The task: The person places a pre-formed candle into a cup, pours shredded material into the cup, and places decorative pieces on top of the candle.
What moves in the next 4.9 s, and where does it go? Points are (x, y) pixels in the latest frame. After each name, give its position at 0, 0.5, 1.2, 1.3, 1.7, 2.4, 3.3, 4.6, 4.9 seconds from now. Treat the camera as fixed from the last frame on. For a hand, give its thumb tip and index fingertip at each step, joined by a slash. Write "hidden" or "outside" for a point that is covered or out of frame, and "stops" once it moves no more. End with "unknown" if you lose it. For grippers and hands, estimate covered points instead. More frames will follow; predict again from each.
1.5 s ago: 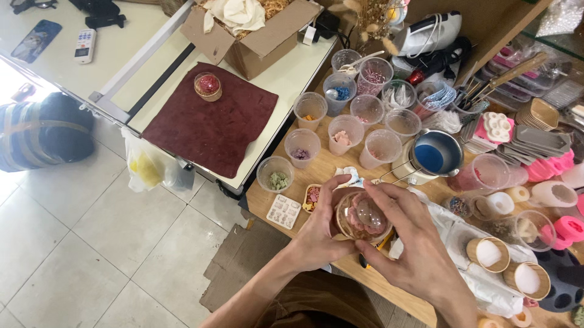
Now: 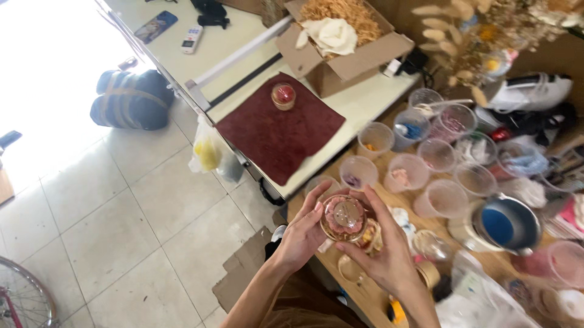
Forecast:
paper cup with pink flower candle: (344, 219) (296, 127) (302, 124) (301, 125) (303, 132) (297, 120) (296, 118) (298, 107) (298, 107)
clear plastic dome lid: (345, 215) (297, 124) (302, 122) (302, 123) (304, 130) (299, 117) (297, 116) (299, 105) (299, 105)
left hand: (318, 203)/(330, 180) (280, 107)/(293, 110) (297, 109)/(300, 115) (298, 107)/(301, 113) (310, 118)/(306, 125) (286, 130)/(291, 99) (289, 137)/(294, 105) (267, 124)/(271, 109) (309, 144)/(315, 132)
right hand: (336, 247)/(366, 184) (281, 134)/(310, 103) (286, 125)/(315, 104) (286, 128)/(315, 107) (284, 130)/(312, 111) (289, 128)/(313, 99) (286, 126)/(309, 96) (304, 123)/(304, 134) (345, 184)/(343, 191)

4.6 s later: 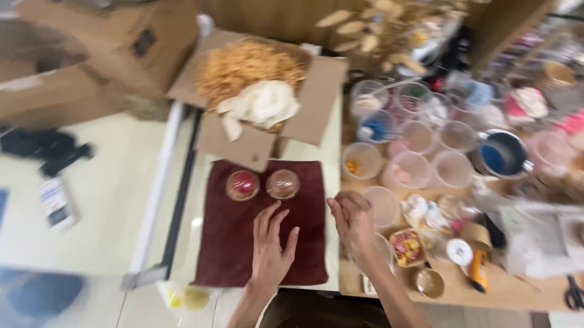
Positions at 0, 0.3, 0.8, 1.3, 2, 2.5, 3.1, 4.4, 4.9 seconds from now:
paper cup with white padding: hidden outside outside (541, 218) (329, 204) stops
clump of tan shredded paper: hidden hidden hidden hidden hidden (272, 59) (302, 55) (384, 157) (335, 184)
left hand: (296, 230)/(286, 211) (367, 223)/(364, 208) (524, 267)/(518, 252) (521, 273)/(525, 257) (271, 168)/(265, 154) (257, 76)/(259, 38) (274, 85)/(270, 30) (262, 36)/(263, 17) (282, 176)/(310, 163)
right hand: (330, 200)/(336, 208) (420, 230)/(417, 234) outside (565, 243)/(565, 235) (341, 233)/(339, 199) (273, 76)/(284, 48) (320, 53)/(315, 47) (403, 157)/(398, 144) (337, 176)/(338, 170)

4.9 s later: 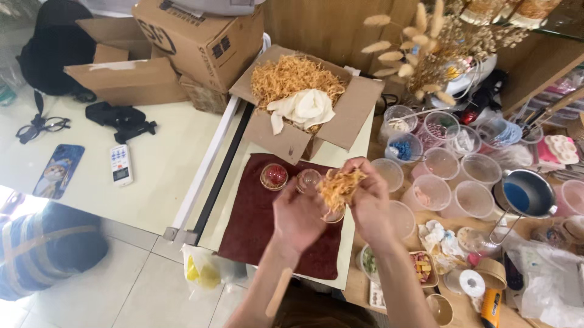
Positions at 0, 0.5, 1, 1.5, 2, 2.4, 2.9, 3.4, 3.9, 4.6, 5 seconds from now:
paper cup with white padding: (333, 215) (333, 215) (333, 215) (333, 215) (328, 213) (324, 212) (319, 210) stops
clump of tan shredded paper: (339, 189) (323, 209) (309, 228) hidden hidden hidden (320, 212) stops
left hand: (294, 174)/(320, 166) (315, 188)/(336, 170) (295, 201)/(325, 195) (319, 212)/(322, 217) (355, 234)/(356, 196) (356, 233)/(350, 188) (320, 231)/(319, 212) (313, 226)/(312, 217) (314, 217)/(315, 205) (315, 222)/(313, 210) (308, 230)/(311, 217)
right hand: (342, 183)/(343, 175) (320, 194)/(320, 162) (314, 219)/(312, 187) (368, 205)/(363, 183) (402, 224)/(381, 216) (393, 218)/(373, 213) (336, 229)/(330, 209) (322, 222)/(321, 208) (335, 218)/(337, 209) (327, 220)/(324, 205) (330, 229)/(325, 204)

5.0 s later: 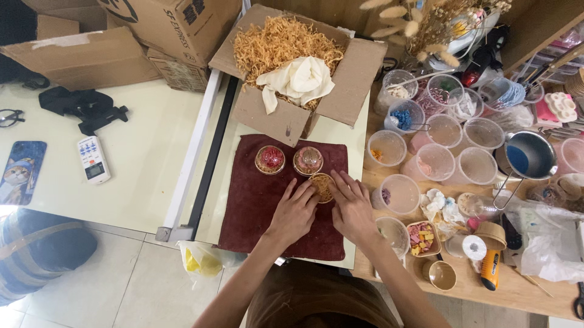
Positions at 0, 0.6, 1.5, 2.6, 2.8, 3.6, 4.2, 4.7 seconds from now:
paper cup with white padding: (322, 188) (322, 188) (321, 190) (316, 189) (322, 191) (324, 196) (335, 197) (335, 197)
clump of tan shredded paper: (322, 188) (322, 187) (323, 189) (318, 187) (322, 189) (325, 196) (335, 196) (335, 196)
left hand: (314, 210)/(316, 196) (316, 213)/(323, 187) (298, 206)/(326, 178) (302, 215)/(320, 193) (306, 215)/(321, 191) (322, 226)/(343, 205) outside outside
right hand: (339, 207)/(331, 182) (330, 217)/(325, 191) (320, 202)/(324, 202) (316, 215)/(323, 185) (317, 213)/(325, 187) (390, 248)/(390, 230) outside outside

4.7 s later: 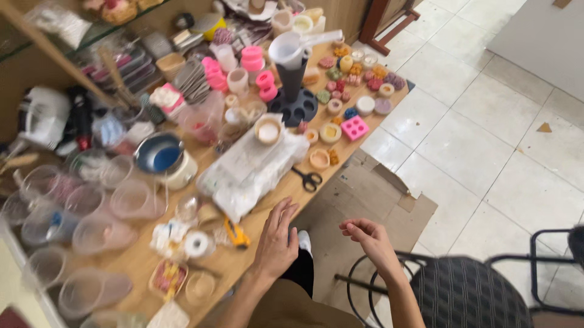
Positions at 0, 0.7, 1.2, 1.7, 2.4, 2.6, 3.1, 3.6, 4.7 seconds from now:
green succulent-shaped candle: (323, 96) (323, 96) hidden hidden (323, 111) (259, 186) outside outside outside
left hand: (293, 231)/(295, 205) (314, 125)/(313, 113) (329, 104)/(325, 96) (334, 106)/(330, 98) (282, 147)/(275, 136) (270, 201)/(235, 195) outside outside outside
right hand: (350, 226)/(343, 226) (360, 111)/(356, 112) (330, 107)/(323, 95) (333, 120)/(321, 101) (334, 90)/(305, 110) (265, 157)/(243, 179) outside outside outside

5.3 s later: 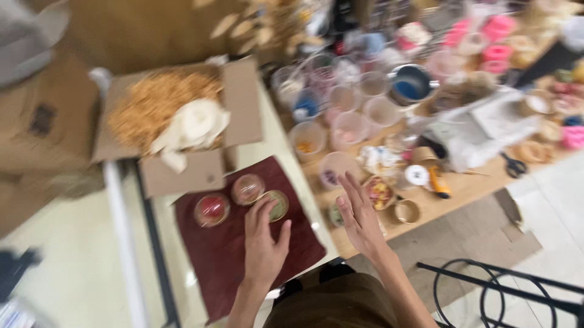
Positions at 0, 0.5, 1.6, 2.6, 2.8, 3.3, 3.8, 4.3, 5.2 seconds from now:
paper cup with white padding: (273, 206) (273, 206) (273, 206) (273, 206) (273, 206) (256, 202) stops
round kraft tag with pin: hidden hidden hidden (369, 183) (351, 184) (308, 198) (263, 198) stops
round kraft tag: hidden hidden hidden (358, 200) (294, 231) (241, 248) (241, 248) (241, 248) hidden
left hand: (288, 221)/(274, 200) (411, 173)/(403, 162) (437, 155)/(432, 147) (366, 194)/(360, 189) (296, 229)/(292, 223) (259, 209)/(250, 203) (259, 209)/(256, 203) (260, 208)/(256, 203) (254, 212)/(246, 203)
right hand: (340, 200)/(345, 174) (474, 134)/(469, 130) (434, 86)/(435, 85) (378, 177)/(374, 181) (358, 175)/(355, 177) (312, 192)/(305, 188) (265, 194)/(263, 190) (261, 196)/(261, 192) (257, 198)/(263, 192)

